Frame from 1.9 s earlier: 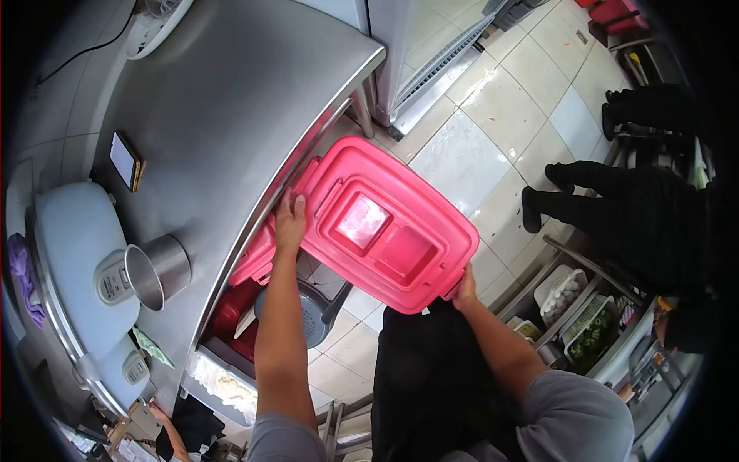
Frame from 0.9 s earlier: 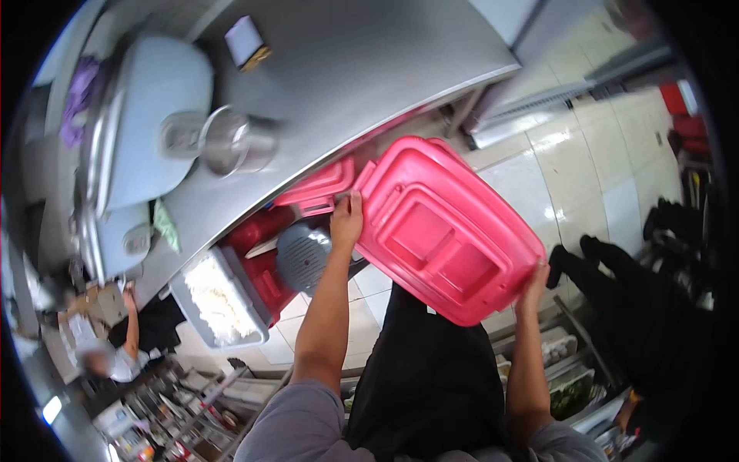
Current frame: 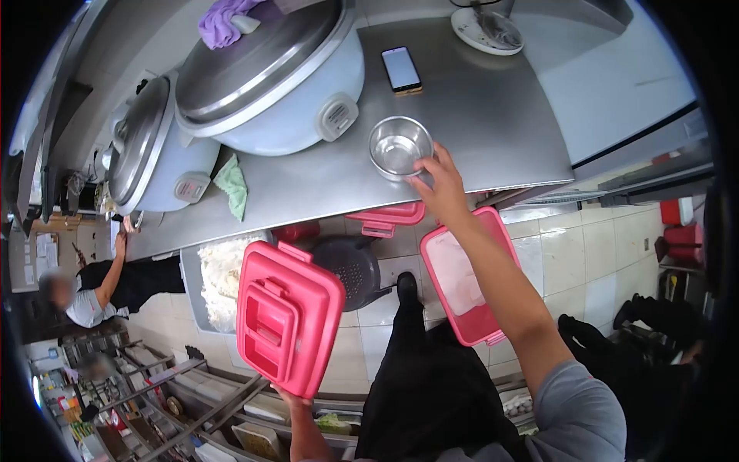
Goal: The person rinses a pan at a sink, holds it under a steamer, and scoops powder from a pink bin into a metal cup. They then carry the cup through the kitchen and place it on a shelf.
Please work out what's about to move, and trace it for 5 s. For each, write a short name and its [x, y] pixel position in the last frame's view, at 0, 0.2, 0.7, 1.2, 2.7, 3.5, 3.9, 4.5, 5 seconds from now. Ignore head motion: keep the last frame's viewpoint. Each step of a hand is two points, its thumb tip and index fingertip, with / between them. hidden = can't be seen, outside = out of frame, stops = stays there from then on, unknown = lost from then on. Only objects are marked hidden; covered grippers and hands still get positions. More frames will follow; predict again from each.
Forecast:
pink bin lid: [286, 320] [319, 295] [471, 191] [495, 166] stops
metal cup: [401, 148] [478, 177] [555, 301] [551, 330] [516, 329] [485, 280] [483, 284] [495, 311] [494, 301]
left hand: [269, 380]/[285, 361] [275, 359]/[293, 340] [384, 235]/[396, 223] [431, 272]/[437, 276] [473, 257]/[467, 255] [478, 265]/[472, 264] [484, 260]/[477, 258] [461, 253]/[455, 252] [476, 259]/[470, 259]
right hand: [416, 176]/[421, 161] [482, 211]/[492, 201] [546, 319]/[554, 318] [543, 344]/[550, 344] [513, 340]/[523, 339] [488, 295]/[494, 291] [482, 299]/[491, 298] [494, 323]/[501, 322] [493, 314]/[501, 313]

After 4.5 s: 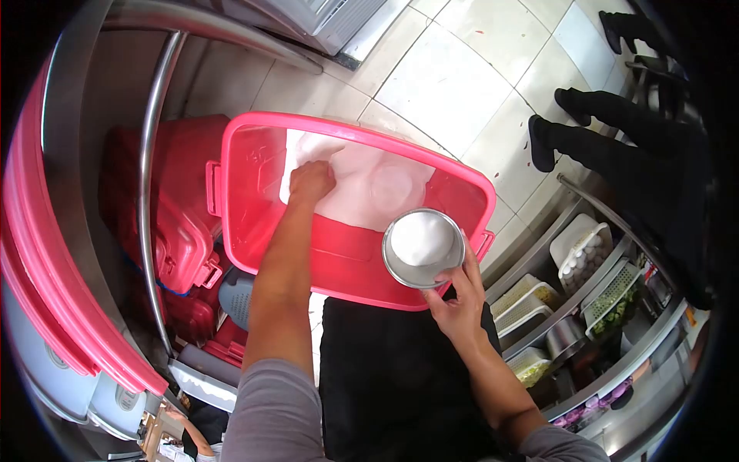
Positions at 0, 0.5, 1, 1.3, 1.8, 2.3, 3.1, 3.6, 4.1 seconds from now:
metal cup: [424, 247] [413, 227] [400, 205] [353, 215] [386, 213] [408, 231] [385, 201] [349, 225] [362, 262]
white plastic scoop: [347, 183] [364, 163] [334, 214] [342, 237] [288, 213] [303, 220] [328, 231] [272, 320] [245, 199]
left hand: [327, 166]/[322, 171] [346, 161]/[342, 166] [297, 224]/[293, 227] [306, 248]/[299, 250] [265, 222]/[260, 224] [337, 164]/[335, 168] [290, 236]/[286, 240] [248, 332]/[245, 335] [307, 262]/[297, 237]
right hand: [432, 280]/[442, 276] [422, 261]/[433, 253] [420, 237]/[427, 229] [377, 245]/[384, 234] [397, 250]/[410, 242] [418, 264]/[433, 256] [409, 235]/[416, 223] [376, 259]/[384, 246] [403, 295]/[409, 288]

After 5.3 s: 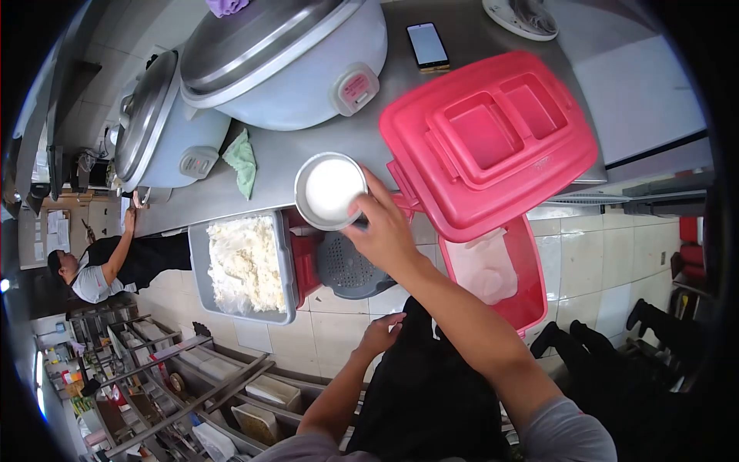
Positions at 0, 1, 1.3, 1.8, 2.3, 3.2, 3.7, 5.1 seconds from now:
pink plastic bin: [494, 275] [494, 275] [494, 275] [494, 275] [488, 274] [491, 239] [490, 203] hidden
pink bin lid: [491, 141] [492, 224] [478, 308] [499, 273] [491, 273] [491, 231] [488, 195] hidden
metal cup: [331, 191] [321, 159] [321, 159] [321, 159] [321, 159] [321, 159] [321, 159] [329, 159]
left hand: [400, 323]/[403, 311] [419, 303]/[413, 274] [408, 330]/[406, 305] [457, 225]/[456, 211] [454, 246]/[438, 224] [467, 226]/[449, 209] [456, 245]/[442, 237] [310, 395]/[309, 388]
right hand: [350, 221]/[362, 210] [603, 231]/[597, 223] [551, 326]/[548, 319] [529, 327]/[524, 331] [510, 330]/[510, 336] [519, 264]/[517, 268] [519, 181]/[519, 210] [338, 179]/[352, 167]

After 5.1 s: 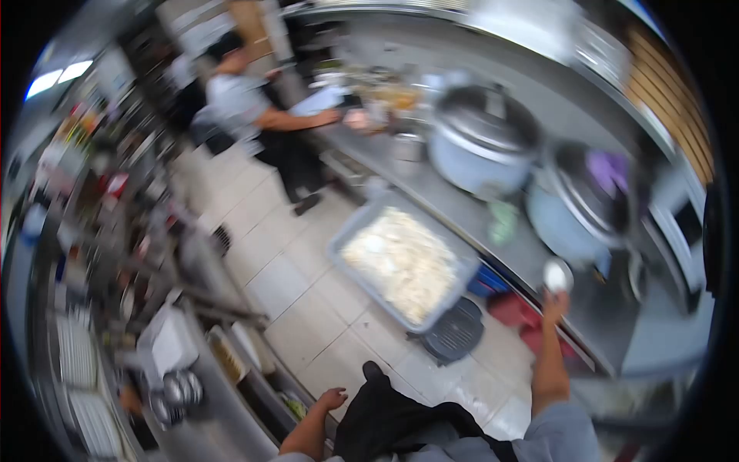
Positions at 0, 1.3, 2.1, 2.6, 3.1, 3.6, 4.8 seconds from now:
metal cup: [558, 277] [200, 168] [170, 140] [145, 161] [136, 171] stops
left hand: [347, 393]/[345, 386] [213, 245]/[215, 250] [151, 164]/[143, 170] [136, 171]/[128, 180] [117, 186]/[118, 194] [111, 164]/[108, 172] [108, 172]/[106, 175]
right hand: [546, 287]/[554, 288] [202, 170]/[204, 163] [170, 139]/[172, 134] [146, 159]/[146, 154] [139, 171]/[136, 168] [110, 173]/[111, 182] [109, 162]/[106, 165]

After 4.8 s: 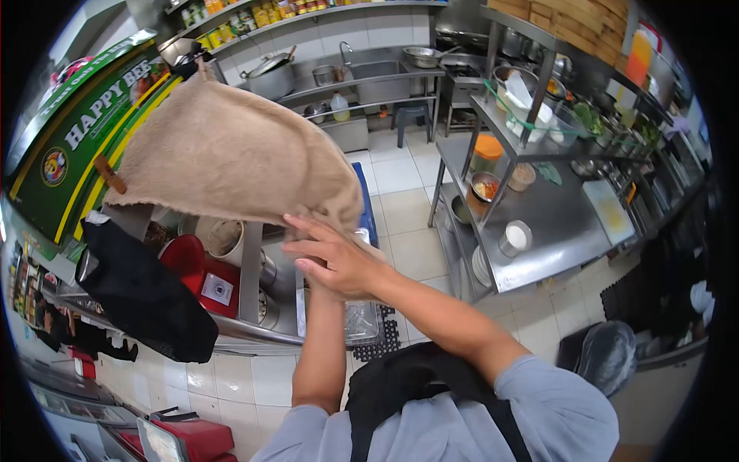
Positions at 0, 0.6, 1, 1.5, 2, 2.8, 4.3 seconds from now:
metal cup: [515, 238] [515, 238] [515, 238] [514, 236] [606, 262] [661, 252] [622, 149]
left hand: [307, 246]/[312, 227] [289, 220]/[296, 218] [423, 300]/[420, 296] [504, 240]/[501, 241] [590, 259]/[585, 261] [661, 246]/[659, 248] [614, 149]/[614, 152]
right hand: [301, 264]/[290, 249] [337, 288]/[323, 274] [511, 314]/[506, 312] [571, 317]/[567, 314] [609, 271]/[610, 278] [659, 262]/[661, 263] [665, 219]/[664, 220]

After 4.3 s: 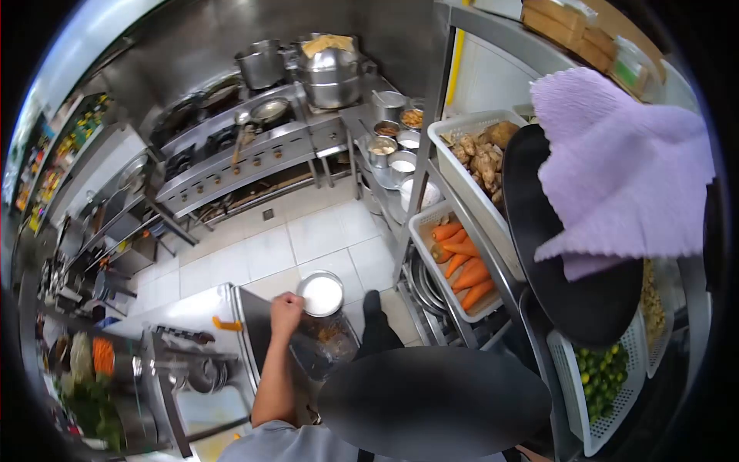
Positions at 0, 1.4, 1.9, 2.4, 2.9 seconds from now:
metal cup: [320, 295] [479, 161] [475, 160] hidden hidden
clear plastic tub of white powder: hidden [460, 190] [459, 179] [400, 113] [231, 148]
left hand: [296, 296]/[298, 303] [475, 164]/[473, 165] [449, 157]/[451, 158] [380, 103]/[378, 104] [214, 156]/[214, 158]
right hand: [528, 401]/[528, 400] [601, 256]/[604, 260] [558, 251]/[561, 255] [395, 192]/[396, 195] [280, 173]/[282, 177]

